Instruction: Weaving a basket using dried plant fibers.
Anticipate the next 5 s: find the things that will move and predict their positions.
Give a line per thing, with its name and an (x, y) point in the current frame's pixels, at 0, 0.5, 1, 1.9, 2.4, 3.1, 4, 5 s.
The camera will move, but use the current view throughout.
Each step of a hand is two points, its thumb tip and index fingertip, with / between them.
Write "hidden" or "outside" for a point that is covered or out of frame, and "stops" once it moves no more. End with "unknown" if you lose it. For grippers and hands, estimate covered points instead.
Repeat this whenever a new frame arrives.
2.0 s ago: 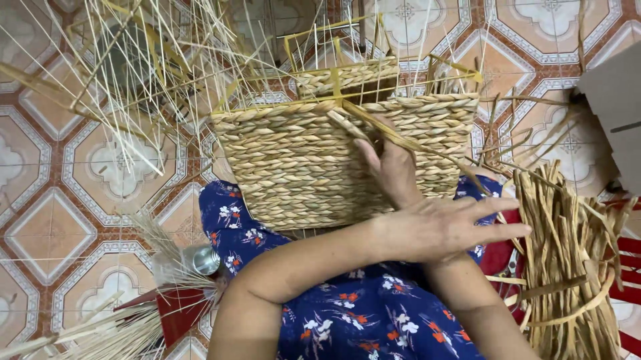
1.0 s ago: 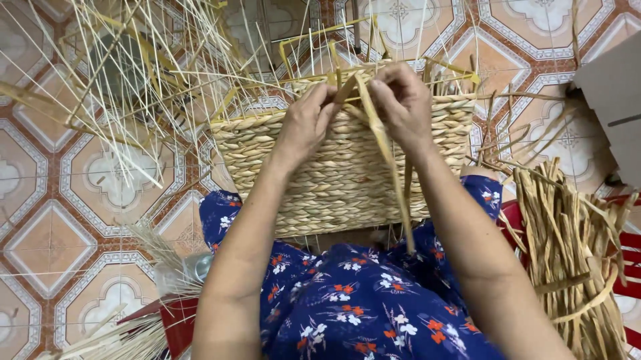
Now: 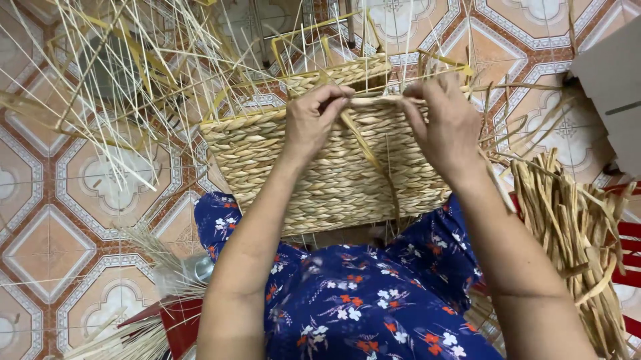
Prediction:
pale dried fiber strand: (401, 100) (422, 157) (422, 157) (422, 157) (415, 126) (443, 132) (433, 93) (492, 109)
golden-brown dried fiber strand: (376, 160) (410, 102) (415, 53) (421, 98) (463, 96) (463, 96) (463, 96) (429, 49)
left hand: (345, 98)/(350, 94) (355, 111)/(358, 93) (352, 101)/(354, 96) (343, 71)/(344, 64) (365, 95)/(362, 95) (369, 101)/(370, 97) (353, 88)/(351, 80) (384, 98)/(384, 88)
right hand: (398, 107)/(409, 91) (427, 104)/(426, 95) (375, 92)/(373, 79) (441, 96)/(462, 94) (380, 123)/(378, 118) (384, 80)/(386, 68) (447, 101)/(464, 93) (398, 84)/(407, 44)

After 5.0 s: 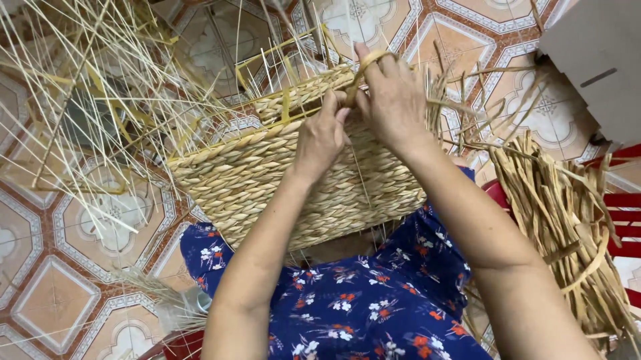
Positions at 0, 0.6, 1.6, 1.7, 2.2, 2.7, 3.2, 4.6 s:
pale dried fiber strand: (451, 105) (451, 105) (382, 127) (383, 124) (374, 92) (407, 95) (435, 107) (435, 107)
golden-brown dried fiber strand: (376, 58) (376, 114) (417, 162) stops
left hand: (345, 109)/(344, 100) (350, 107)/(350, 107) (352, 109)/(355, 88) (353, 112)/(353, 92) (355, 104)/(356, 97) (370, 97)/(374, 91) (301, 133)/(304, 122) (342, 180)/(349, 173)
right hand: (357, 93)/(358, 55) (387, 117)/(371, 120) (393, 141)/(401, 125) (398, 133)/(403, 125) (376, 88)/(375, 77) (409, 97)/(422, 88) (536, 154)/(538, 149) (512, 212)/(524, 209)

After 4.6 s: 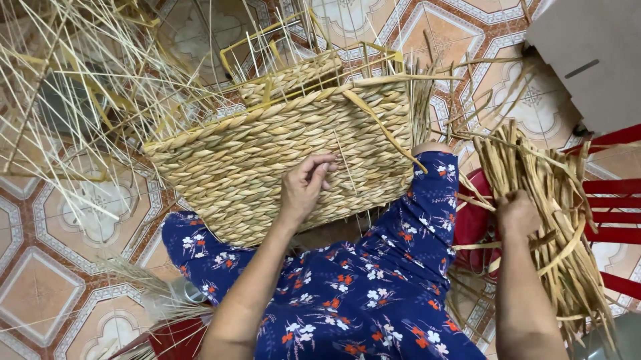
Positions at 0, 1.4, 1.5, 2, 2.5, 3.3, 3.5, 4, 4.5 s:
golden-brown dried fiber strand: (388, 133) (388, 133) (388, 133) (388, 133) (388, 133) (373, 77) (382, 35) (385, 76) (408, 78)
long dried fiber strand: (501, 185) (365, 123) (380, 93) (357, 86) (344, 95) (379, 100) (368, 95) (393, 120) (376, 104)
left hand: (325, 164)/(333, 157) (344, 127)/(344, 111) (332, 111)/(331, 98) (340, 93)/(337, 85) (340, 108)/(337, 105) (364, 92)/(360, 91) (351, 84)/(348, 80) (355, 84)/(357, 81) (344, 86)/(344, 76)
right hand: (499, 197)/(510, 194) (379, 124)/(371, 112) (386, 105)/(381, 89) (364, 88)/(364, 80) (348, 96)/(352, 87) (385, 65)/(391, 64) (378, 79)/(376, 68) (383, 85)/(393, 67) (384, 110)/(401, 103)

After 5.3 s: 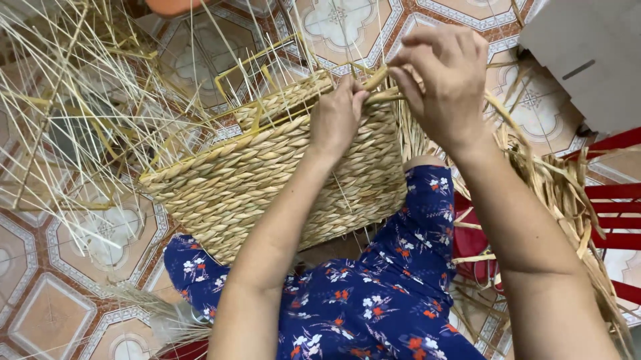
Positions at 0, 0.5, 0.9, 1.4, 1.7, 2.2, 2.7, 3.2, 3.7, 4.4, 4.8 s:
long dried fiber strand: (381, 78) (413, 43) (391, 85) (393, 87) (391, 88) (402, 88) (379, 97) (389, 107) (394, 116) (397, 103) (395, 103)
left hand: (369, 92)/(361, 94) (357, 96)/(356, 91) (369, 89)/(366, 87) (359, 78)/(361, 71) (365, 94)/(364, 77) (395, 105)/(386, 97) (383, 108)/(372, 90) (378, 104)/(373, 88) (376, 99)/(367, 92) (366, 99)/(360, 78) (348, 92)/(347, 74)
right hand: (393, 67)/(401, 65) (378, 59)/(371, 60) (415, 74)/(405, 70) (407, 86)/(407, 83) (393, 122)/(410, 101) (402, 75)/(413, 68) (383, 91)/(380, 83) (390, 97)/(390, 91) (378, 82)/(367, 85) (392, 64)/(391, 66) (389, 58)/(391, 64)

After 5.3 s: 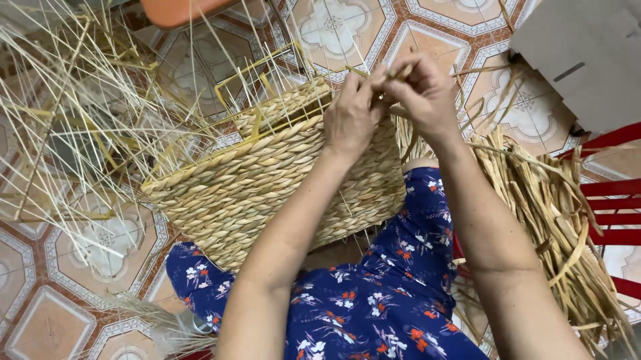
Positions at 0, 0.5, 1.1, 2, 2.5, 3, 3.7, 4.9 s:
woven rectangular basket: (282, 188) (283, 186) (282, 189) (279, 185) (279, 184) (277, 183) (281, 181) (275, 171)
long dried fiber strand: (396, 75) (385, 84) (377, 101) (370, 100) (370, 102) (379, 104) (383, 94) (352, 116)
left hand: (386, 100)/(377, 80) (374, 88)/(376, 80) (369, 105)/(387, 90) (352, 117)/(359, 91) (353, 114)/(353, 104) (360, 95)/(355, 83) (360, 85)/(351, 83) (390, 165)/(395, 145)
right hand: (389, 82)/(394, 72) (390, 79)/(384, 69) (371, 88)/(377, 75) (372, 99)/(365, 87) (375, 97)/(371, 88) (373, 94)/(365, 84) (373, 87)/(368, 78) (372, 85)/(371, 76)

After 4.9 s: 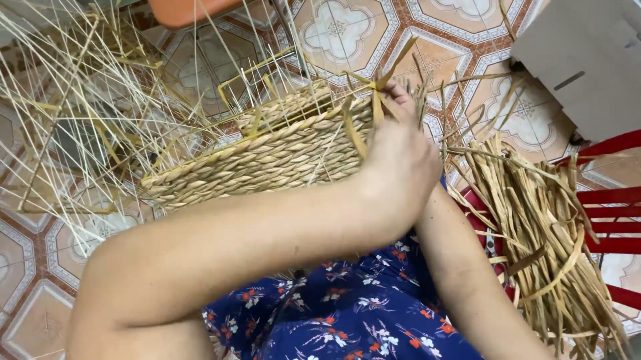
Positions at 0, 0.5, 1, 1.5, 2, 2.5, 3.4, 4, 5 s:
long dried fiber strand: (353, 125) (356, 147) (355, 146) (358, 172) stops
thick straw-colored fiber strand: hidden hidden hidden hidden hidden (495, 196) (501, 186) (429, 170) hidden
left hand: (393, 173)/(399, 153) (333, 195)/(337, 174) (372, 90)/(371, 82) (347, 103)/(345, 91) (336, 113)/(333, 108) (300, 160)/(304, 153) (308, 175)/(312, 167) (406, 158)/(415, 144) (47, 155)/outside
right hand: (380, 93)/(379, 84) (386, 95)/(384, 81) (385, 81)/(384, 73) (376, 88)/(374, 88) (465, 79)/(461, 75) (498, 215)/(504, 214) (505, 199)/(509, 195) (440, 181)/(436, 173) (481, 138)/(475, 134)

